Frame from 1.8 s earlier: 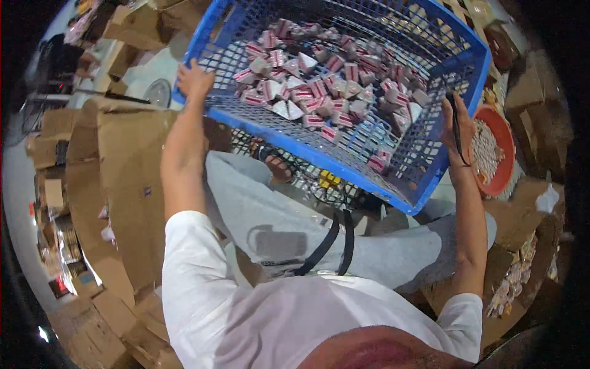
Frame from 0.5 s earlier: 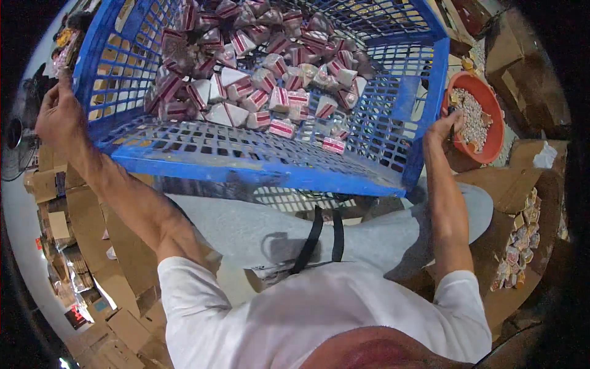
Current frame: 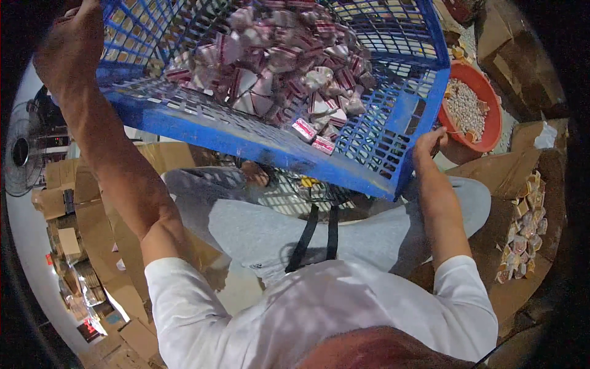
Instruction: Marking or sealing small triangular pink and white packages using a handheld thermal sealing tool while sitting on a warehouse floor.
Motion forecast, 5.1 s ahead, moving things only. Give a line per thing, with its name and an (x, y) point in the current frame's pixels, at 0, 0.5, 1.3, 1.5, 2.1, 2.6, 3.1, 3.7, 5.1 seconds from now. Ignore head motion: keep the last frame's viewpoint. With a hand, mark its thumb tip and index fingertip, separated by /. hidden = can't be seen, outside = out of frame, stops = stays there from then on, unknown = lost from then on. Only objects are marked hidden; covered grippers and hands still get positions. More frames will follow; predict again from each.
blue plastic crate: (272, 74) (293, 63) (320, 104) (283, 108) (290, 94) (261, 68) (265, 52) (279, 56) (268, 70)
black handheld thermal sealing tool: (437, 140) (422, 149) (412, 162) (367, 169) (435, 104) (428, 49) (445, 54) (444, 64) (373, 53)
right hand: (444, 127)/(440, 130) (433, 137)/(433, 137) (420, 143)/(413, 142) (368, 144)/(369, 142) (439, 93)/(425, 89) (430, 27)/(427, 26) (444, 30)/(438, 31) (453, 47)/(442, 44) (377, 42)/(361, 43)

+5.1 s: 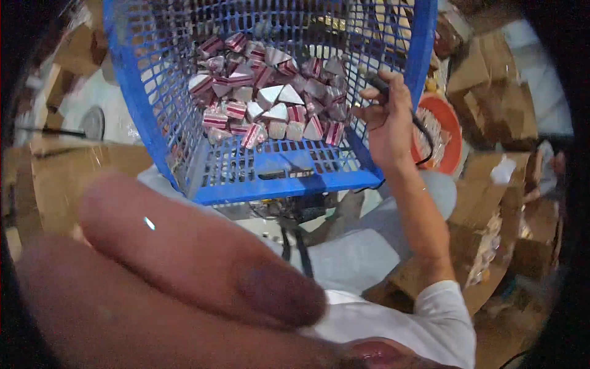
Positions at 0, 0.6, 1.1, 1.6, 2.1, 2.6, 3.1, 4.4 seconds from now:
black handheld thermal sealing tool: (387, 92) (396, 85) (363, 107) (338, 116) (363, 153) (349, 156) (347, 157) (355, 154)
triangular pink and white package: (254, 136) (254, 136) (256, 132) (312, 124) (264, 111) (269, 111) (267, 110) (272, 110)
left hand: (152, 250)/(135, 187) (259, 116)/(249, 106) (260, 140)/(250, 120) (309, 127)/(308, 108) (249, 97)/(261, 90) (255, 97)/(265, 89) stops
right hand: (397, 83)/(375, 76) (414, 80)/(389, 70) (366, 95)/(354, 90) (322, 103)/(319, 89) (350, 147)/(347, 126) (329, 157)/(330, 139) (328, 157)/(326, 140) (335, 153)/(330, 136)

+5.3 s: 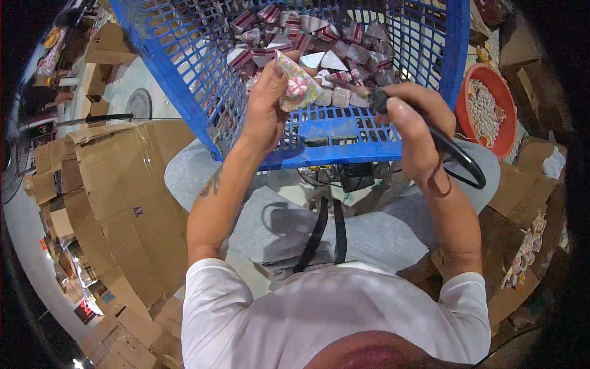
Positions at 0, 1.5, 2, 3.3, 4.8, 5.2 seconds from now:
black handheld thermal sealing tool: (406, 115) (399, 132) (323, 176) (419, 73) (391, 120) (391, 117)
triangular pink and white package: (296, 83) (294, 85) (48, 227) hidden hidden hidden
triangular pink and white package: hidden hidden hidden (299, 45) (301, 62) (304, 62)
left hand: (280, 68)/(297, 58) (277, 73)/(292, 57) (62, 239)/(63, 237) (287, 44)/(292, 40) (293, 64)/(299, 47) (298, 65)/(299, 47)
right hand: (387, 110)/(380, 98) (381, 126)/(373, 112) (314, 168)/(323, 161) (414, 63)/(404, 49) (369, 116)/(371, 97) (366, 112)/(368, 99)

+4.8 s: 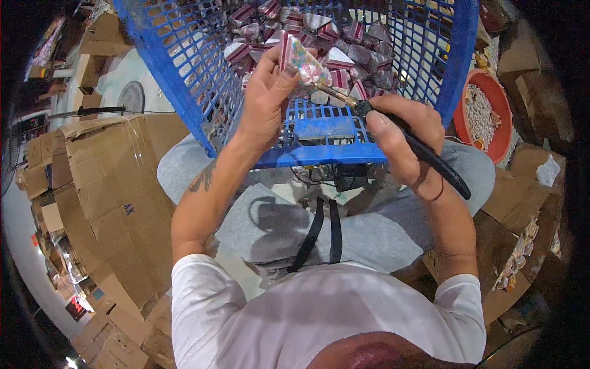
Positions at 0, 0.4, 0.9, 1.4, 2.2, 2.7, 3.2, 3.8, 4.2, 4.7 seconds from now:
black handheld thermal sealing tool: (392, 127) (391, 124) (397, 124) (409, 136) (426, 110) (410, 101) (401, 107) (387, 117) (381, 118) (378, 118)
triangular pink and white package: (302, 63) (305, 63) (303, 63) (303, 65) (58, 213) hidden hidden hidden hidden hidden
triangular pink and white package: hidden hidden hidden hidden hidden hidden (276, 54) (298, 68) stops
left hand: (294, 65)/(301, 47) (299, 66)/(300, 47) (292, 64)/(299, 47) (291, 62)/(297, 46) (80, 182)/(62, 175) (250, 58)/(243, 40) (275, 44)/(271, 40) (287, 62)/(290, 45) (290, 62)/(288, 46) (294, 65)/(287, 49)
right hand: (370, 123)/(373, 103) (368, 119)/(369, 105) (380, 114)/(378, 100) (390, 133)/(392, 107) (428, 106)/(418, 89) (401, 97)/(399, 85) (390, 98)/(390, 85) (361, 114)/(365, 95) (359, 116)/(363, 97) (358, 115)/(359, 98)

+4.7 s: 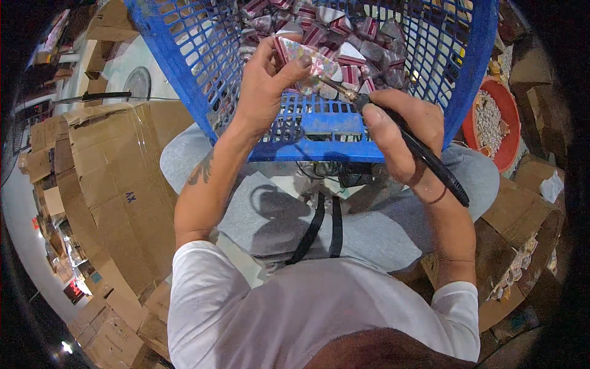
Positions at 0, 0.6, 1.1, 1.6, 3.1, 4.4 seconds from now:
black handheld thermal sealing tool: (389, 123) (403, 126) (437, 115) (470, 87) (406, 123) (399, 126)
triangular pink and white package: (307, 65) (310, 67) (207, 70) hidden hidden hidden
left hand: (305, 60)/(299, 42) (303, 58)/(303, 42) (188, 90)/(199, 65) (295, 78)/(283, 51) (300, 45)/(308, 27) (303, 52)/(307, 30)
right hand: (369, 118)/(371, 100) (380, 119)/(386, 101) (414, 100)/(413, 86) (466, 63)/(453, 51) (385, 118)/(386, 99) (380, 120)/(381, 102)

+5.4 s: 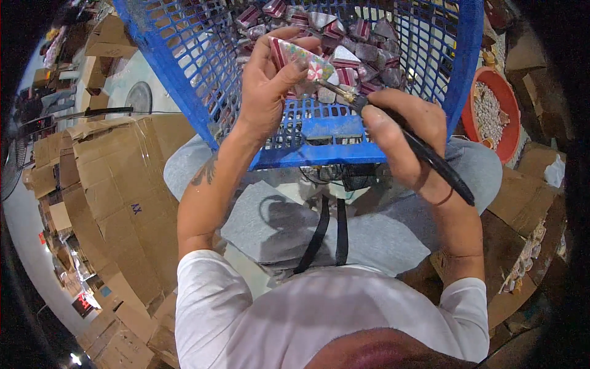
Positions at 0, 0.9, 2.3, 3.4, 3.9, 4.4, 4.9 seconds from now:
black handheld thermal sealing tool: (392, 127) (455, 91) (402, 110) (395, 128) (393, 129) (403, 127) (392, 125)
triangular pink and white package: (302, 65) (67, 218) hidden hidden hidden hidden hidden
left hand: (304, 64)/(295, 32) (69, 188)/(54, 195) (286, 59)/(296, 43) (293, 62)/(296, 46) (299, 65)/(290, 43) (294, 63)/(296, 47) (298, 65)/(296, 46)
right hand: (372, 120)/(371, 99) (448, 75)/(435, 62) (391, 101)/(387, 85) (371, 117)/(374, 102) (366, 121)/(370, 104) (380, 120)/(384, 104) (365, 120)/(365, 100)

